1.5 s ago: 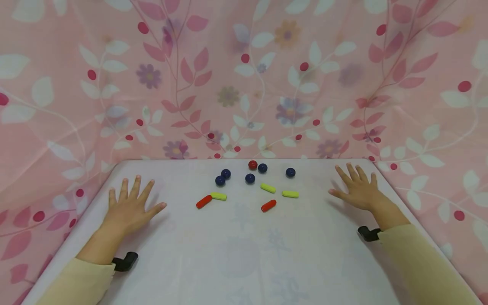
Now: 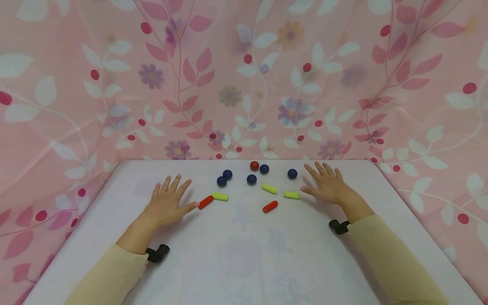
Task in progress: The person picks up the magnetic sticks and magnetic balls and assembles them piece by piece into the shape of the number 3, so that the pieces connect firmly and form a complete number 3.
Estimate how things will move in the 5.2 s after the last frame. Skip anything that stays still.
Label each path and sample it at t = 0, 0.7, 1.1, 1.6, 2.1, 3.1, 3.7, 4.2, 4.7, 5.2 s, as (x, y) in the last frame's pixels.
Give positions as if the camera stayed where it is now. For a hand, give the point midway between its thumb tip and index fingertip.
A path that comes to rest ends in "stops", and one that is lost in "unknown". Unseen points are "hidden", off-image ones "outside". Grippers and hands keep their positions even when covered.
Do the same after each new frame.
red magnetic stick: (205, 202) (205, 202) (205, 202) (205, 199) (205, 199) (200, 199) (208, 206) (220, 217) (236, 232) (246, 239)
blue magnetic ball: (292, 174) (292, 174) (292, 174) (293, 174) (293, 175) (297, 189) (296, 200) (291, 213) (281, 227) (274, 236)
left hand: (191, 193) (201, 197) (205, 198) (207, 203) (206, 202) (203, 201) (210, 207) (221, 219) (236, 233) (246, 239)
right hand: (303, 177) (292, 177) (291, 175) (288, 174) (288, 176) (294, 191) (293, 203) (287, 216) (278, 231) (271, 240)

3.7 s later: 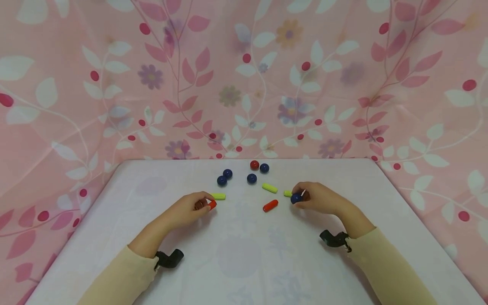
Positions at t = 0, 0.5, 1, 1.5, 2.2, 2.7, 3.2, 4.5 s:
red magnetic stick: (208, 205) (220, 217) (236, 231) (246, 238) (253, 241) stops
blue magnetic ball: (296, 199) (291, 211) (281, 226) (274, 234) (269, 237) stops
left hand: (211, 207) (221, 218) (236, 232) (246, 238) (253, 241) (254, 241) (253, 240) (240, 219)
right hand: (293, 202) (287, 215) (278, 229) (271, 238) (267, 241) stops

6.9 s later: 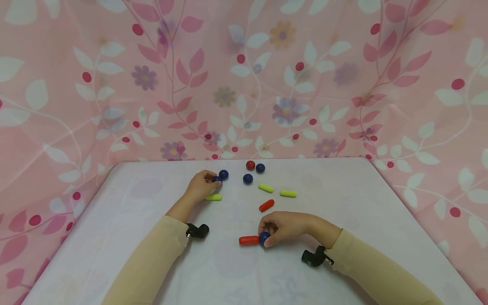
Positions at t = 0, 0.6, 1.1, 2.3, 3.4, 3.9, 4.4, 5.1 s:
blue magnetic ball: (217, 180) (218, 183) (219, 195) (225, 232) (233, 239) stops
left hand: (216, 180) (216, 183) (219, 195) (224, 232) (231, 240) stops

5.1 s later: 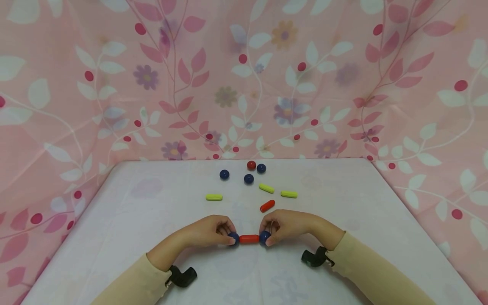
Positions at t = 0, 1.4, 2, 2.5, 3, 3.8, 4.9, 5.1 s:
red magnetic stick: (267, 205) (267, 205) (268, 205) (269, 207) (271, 209) (265, 217) stops
left hand: (232, 239) (233, 239) (233, 239) (233, 239) (246, 239) (251, 239) stops
right hand: (263, 240) (265, 207) (265, 210) (267, 211) (268, 213) (262, 217) stops

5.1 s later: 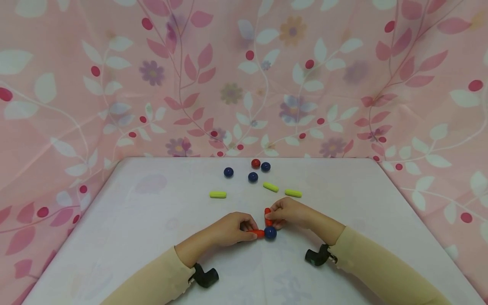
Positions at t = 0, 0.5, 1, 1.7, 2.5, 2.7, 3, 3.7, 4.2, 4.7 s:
blue magnetic ball: (253, 177) (253, 177) (253, 177) (253, 177) (253, 177) (253, 177) (253, 177) (254, 176) (258, 180) (261, 189)
right hand: (266, 219) (267, 218) (273, 212) (265, 189) (254, 173) (252, 173) (249, 175) (251, 175) (255, 178) (258, 188)

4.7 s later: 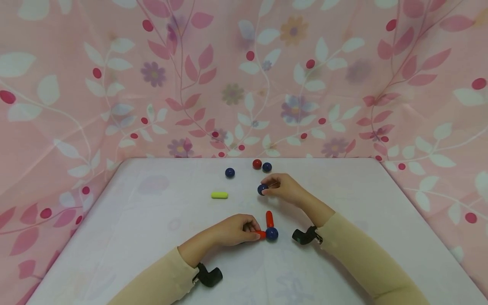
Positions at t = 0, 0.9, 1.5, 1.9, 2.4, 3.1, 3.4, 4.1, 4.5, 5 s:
blue magnetic ball: (262, 190) (268, 200) (268, 204) stops
right hand: (260, 189) (267, 198) (266, 202) (266, 204) (266, 205) (266, 205) (267, 204) (273, 213) (271, 218) (283, 201)

